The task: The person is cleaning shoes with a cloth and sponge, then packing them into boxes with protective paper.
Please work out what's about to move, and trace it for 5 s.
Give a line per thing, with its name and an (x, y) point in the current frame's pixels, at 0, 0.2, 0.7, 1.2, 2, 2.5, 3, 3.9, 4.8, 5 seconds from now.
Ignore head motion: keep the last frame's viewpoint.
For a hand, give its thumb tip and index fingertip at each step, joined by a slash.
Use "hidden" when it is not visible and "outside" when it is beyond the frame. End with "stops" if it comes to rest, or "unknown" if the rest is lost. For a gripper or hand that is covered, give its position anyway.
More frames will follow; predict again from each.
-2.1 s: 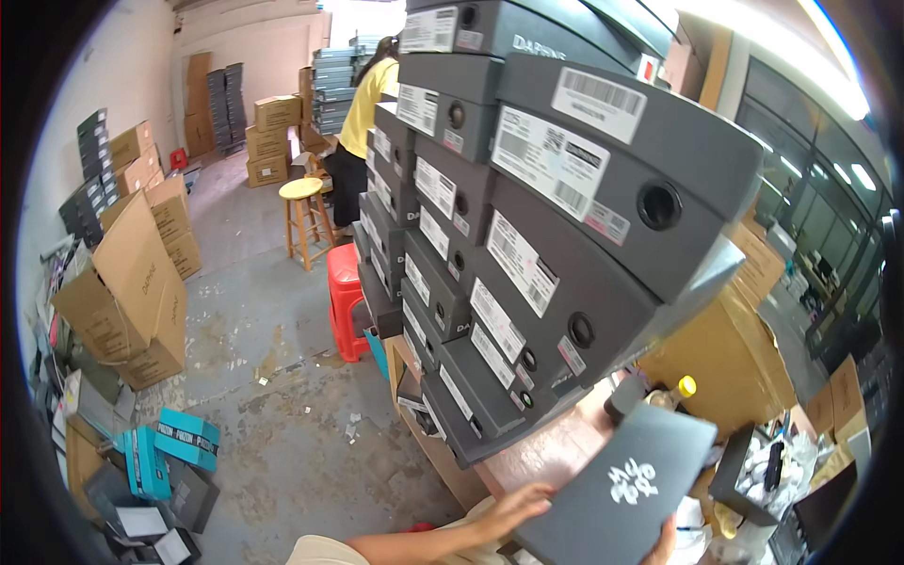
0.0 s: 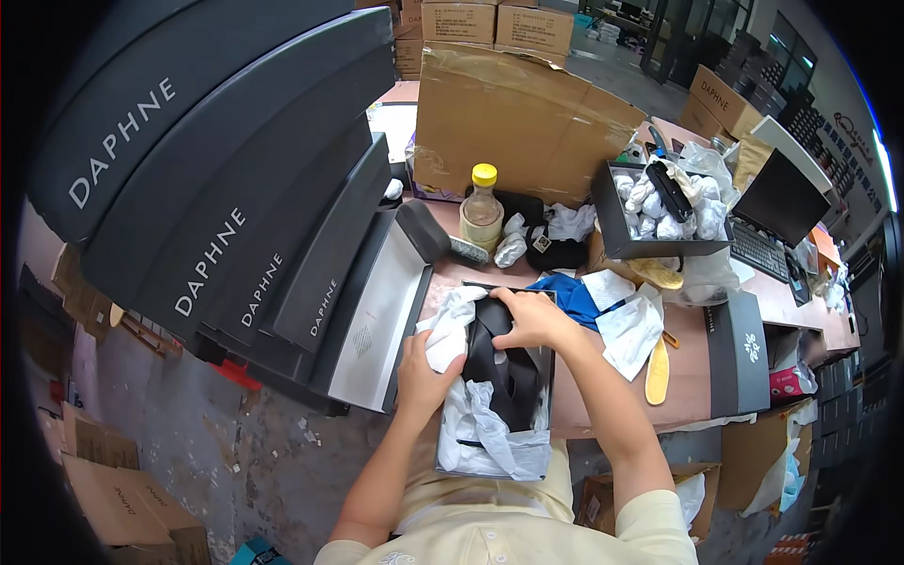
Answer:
open dark gray shoebox: (494, 393) (497, 386) (471, 355) (481, 346) (481, 346) (460, 347) (449, 342) stops
black high-heeled shoe with jeweled buckle: (497, 353) (498, 330) (501, 277) (617, 358) (569, 361) (541, 362) stops
black high-heeled shoe with jeweled buckle: (517, 395) (517, 395) (517, 395) (458, 324) (526, 292) (606, 373) (583, 357) stops
white toe insert: hidden hidden hidden (582, 349) (549, 341) (531, 336) stops
white toe insert: hidden hidden hidden hidden hidden (453, 269) (453, 269) (499, 277) (572, 349) (569, 344)
white tissue paper sheet: (449, 328) (446, 319) (413, 259) (440, 264) stops
left hand: (459, 356)/(431, 330) (448, 353)/(432, 326) (416, 302)/(424, 264) (463, 328)/(447, 289) (491, 284)/(456, 226) (498, 430)/(493, 401) (426, 366)/(423, 364) (453, 393)/(455, 369) (527, 458)/(537, 437) (516, 448)/(514, 418)
right hand: (500, 344)/(496, 292) (492, 329)/(495, 260) (494, 266)/(514, 230) (655, 383)/(685, 354) (549, 423)/(612, 354) (615, 433)/(640, 410) (612, 405)/(619, 383) (521, 302)/(527, 302) (582, 362)/(589, 346) (591, 411)/(611, 360)

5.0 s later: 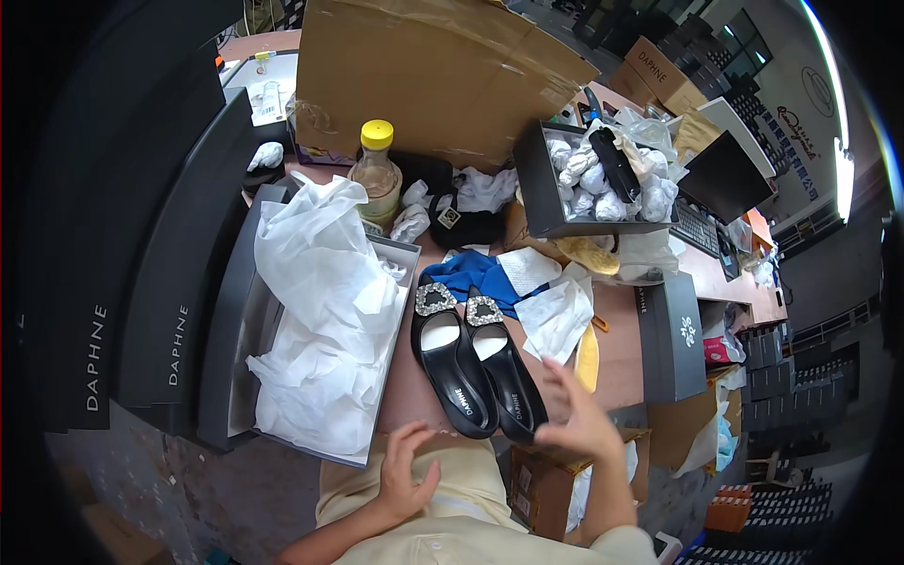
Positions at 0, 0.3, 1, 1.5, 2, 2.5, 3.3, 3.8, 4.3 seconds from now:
black high-heeled shoe with jeweled buckle: (453, 360) (453, 360) (453, 360) (453, 360) (453, 360) (453, 360) (453, 360) (453, 360) (443, 393)
black high-heeled shoe with jeweled buckle: (503, 370) (539, 375) outside (419, 561) (426, 557) (435, 557) (505, 501) (563, 370) (515, 382)
white toe insert: (489, 342) (507, 347) (424, 523) (393, 505) (406, 503) (419, 500) (446, 478) hidden hidden
left hand: (437, 461)/(430, 431) (429, 416)/(415, 384) (416, 562)/(402, 462) (384, 532)/(372, 472) (415, 521)/(394, 465) (412, 525)/(395, 472) (433, 512)/(418, 451) (459, 390)/(422, 353) (419, 414)/(446, 405)
right hand: (519, 419)/(538, 359) (540, 436)/(568, 401) (587, 560)/(572, 491) (554, 559)/(535, 473) (576, 549)/(563, 465) outside/(555, 478) (599, 517)/(576, 447) (622, 404)/(588, 387) (561, 430)/(527, 423)

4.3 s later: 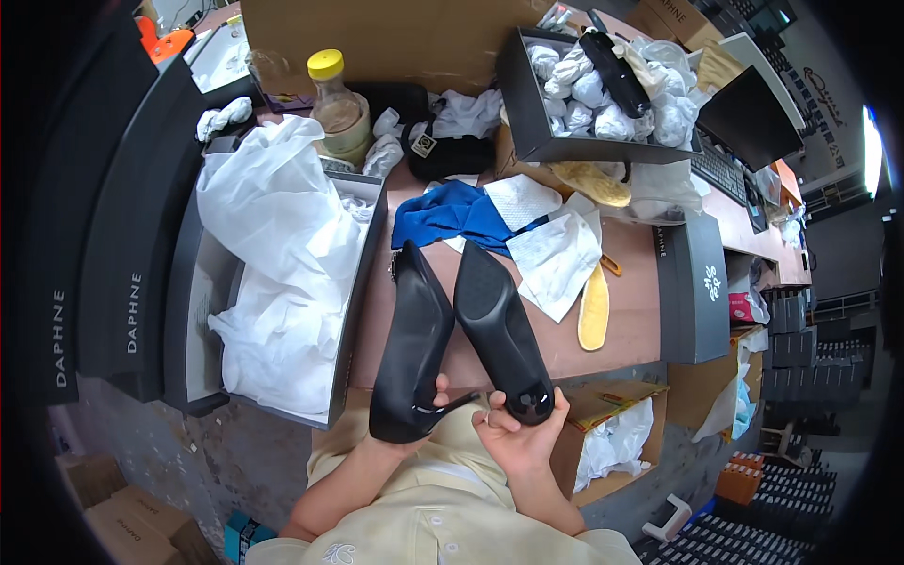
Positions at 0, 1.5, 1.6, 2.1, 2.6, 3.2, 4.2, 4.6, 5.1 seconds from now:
black high-heeled shoe with jeweled buckle: (414, 346) (421, 330) (426, 332) (426, 336) (422, 329) (420, 310) (441, 302) (451, 306) (450, 307)
black high-heeled shoe with jeweled buckle: (500, 332) (503, 311) (502, 324) stops
blue and white cleaning cloth: (455, 216) (455, 216) (455, 216) (455, 216) (455, 216) (455, 216) (512, 208) (471, 237) (480, 230)
white toe insert: hidden (416, 300) (420, 301) (419, 302) (402, 283) (476, 202) stops
left hand: (395, 369)/(423, 359) (417, 397)/(387, 336) (415, 398)/(391, 340) (415, 377)/(411, 336) (417, 340)/(403, 307) (421, 338)/(399, 310) (433, 352)/(422, 300) (461, 348)/(439, 283) (458, 347)/(432, 266)
right hand: (559, 388)/(517, 381) (526, 395)/(545, 341) (551, 358)/(572, 313) (500, 246)/(488, 227) (418, 290)/(419, 282) (492, 222)/(482, 194) (532, 232)/(541, 218) (442, 296)/(441, 271) (457, 297)/(450, 276)

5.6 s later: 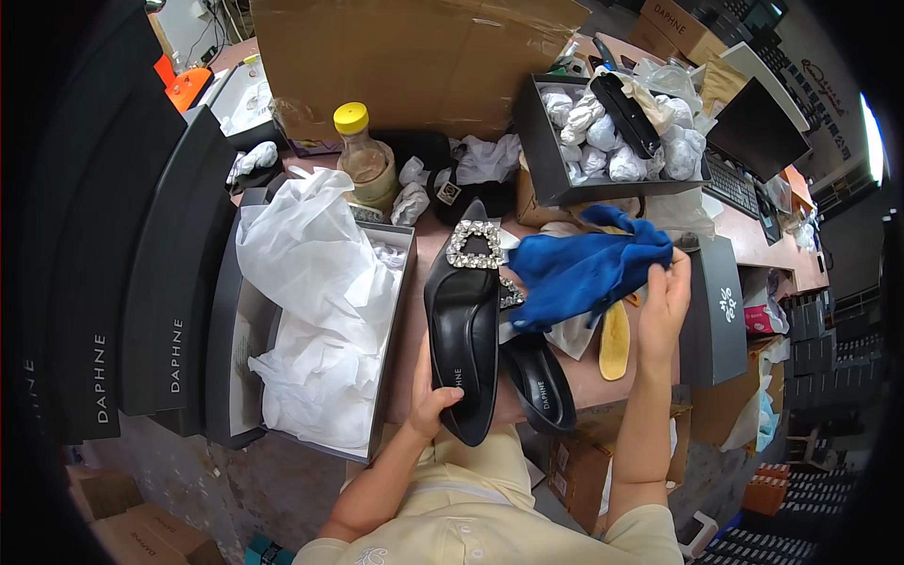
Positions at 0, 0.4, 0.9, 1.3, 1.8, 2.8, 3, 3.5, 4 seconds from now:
black high-heeled shoe with jeweled buckle: (463, 328) (461, 334) (444, 338) stops
black high-heeled shoe with jeweled buckle: (534, 367) (534, 367) (534, 367) (520, 361) (531, 344) stops
blue and white cleaning cloth: (586, 268) (634, 253) (539, 306) (524, 318) (549, 355) (549, 314) (544, 318) (558, 307) (549, 320)
left hand: (457, 395)/(449, 322) (455, 407)/(445, 334) (438, 402)/(401, 364) (567, 420)/(589, 410) (578, 409)/(598, 403) (571, 410)/(594, 411) stops
right hand: (648, 265)/(648, 248) (704, 263)/(703, 245) (542, 340)/(540, 317) (536, 368)/(531, 358) (577, 365)/(572, 365) (545, 355)/(541, 341) (562, 338)/(557, 328) (564, 323)/(567, 304) (566, 313)/(565, 313)

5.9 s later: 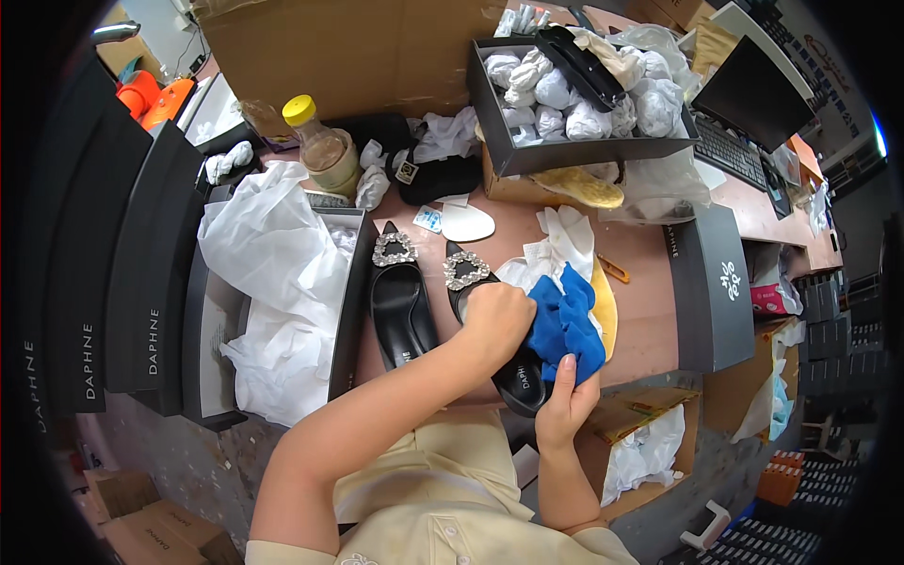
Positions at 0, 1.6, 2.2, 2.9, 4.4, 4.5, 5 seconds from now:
black high-heeled shoe with jeweled buckle: (401, 308) (398, 342) (399, 326) (400, 355) (408, 322) stops
black high-heeled shoe with jeweled buckle: (496, 336) (445, 361) (445, 361) (445, 361) (491, 314) (489, 316) (447, 313)
blue and white cleaning cloth: (565, 322) (412, 258) (397, 316) (404, 274) (533, 349) (591, 334) (574, 244)
left hand: (506, 317)/(506, 315) (444, 399)/(409, 381) (450, 392)/(418, 379) (452, 399)/(401, 379) (564, 407)/(566, 375) (563, 408)/(561, 371) (328, 357)/(319, 329)
right hand: (570, 358)/(567, 335) (413, 318)/(415, 301) (411, 365)/(425, 357) (399, 344)/(404, 330) (590, 349)/(574, 343) (660, 288)/(641, 280) (475, 286)/(481, 248)

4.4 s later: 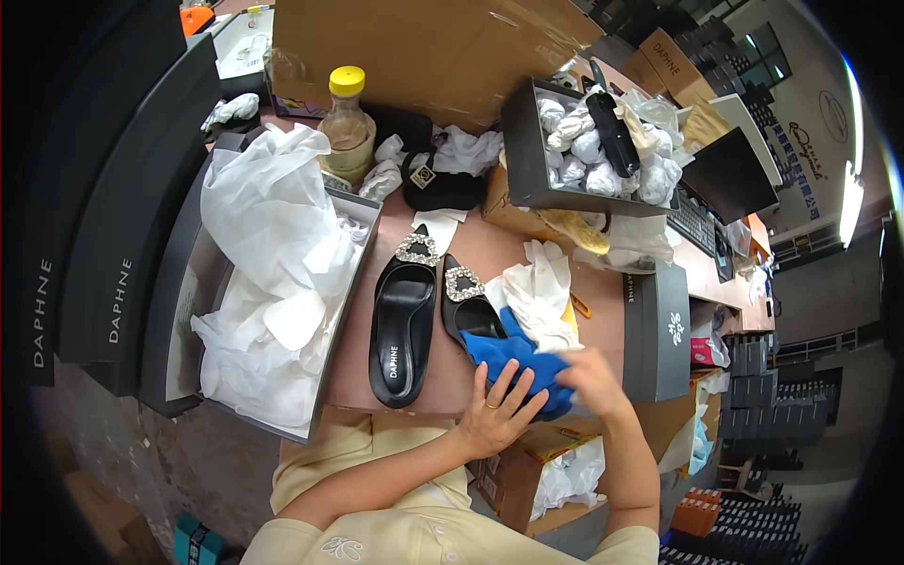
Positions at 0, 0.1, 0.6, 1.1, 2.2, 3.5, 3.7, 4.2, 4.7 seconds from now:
blue and white cleaning cloth: (520, 364) (573, 357) (578, 280) stops
white toe insert: (436, 230) (436, 230) (436, 230) (436, 230) (436, 230) (429, 232) (436, 225) (500, 285) (468, 336)
white toe insert: (294, 319) (294, 319) (308, 313) (281, 364) (405, 326) (410, 299) (413, 295) (410, 295) (406, 294)
white tissue paper sheet: (271, 209) (271, 209) (271, 209) (247, 226) (260, 308) (261, 287) stops
left hand: (529, 421)/(541, 391) (527, 422)/(537, 387) (313, 348)/(309, 317) (257, 360)/(267, 329) (296, 407)/(290, 358) (395, 323)/(397, 292) (400, 322)/(409, 290) (483, 303)/(485, 307) (268, 390)/(268, 352)
right hand: (570, 370)/(553, 363) (634, 327)/(617, 318) (490, 301)/(502, 268) (312, 232)/(309, 226) (455, 363)/(449, 344) (439, 256)/(447, 235) (442, 252)/(448, 243) (508, 320)/(507, 292) (482, 352)/(468, 331)

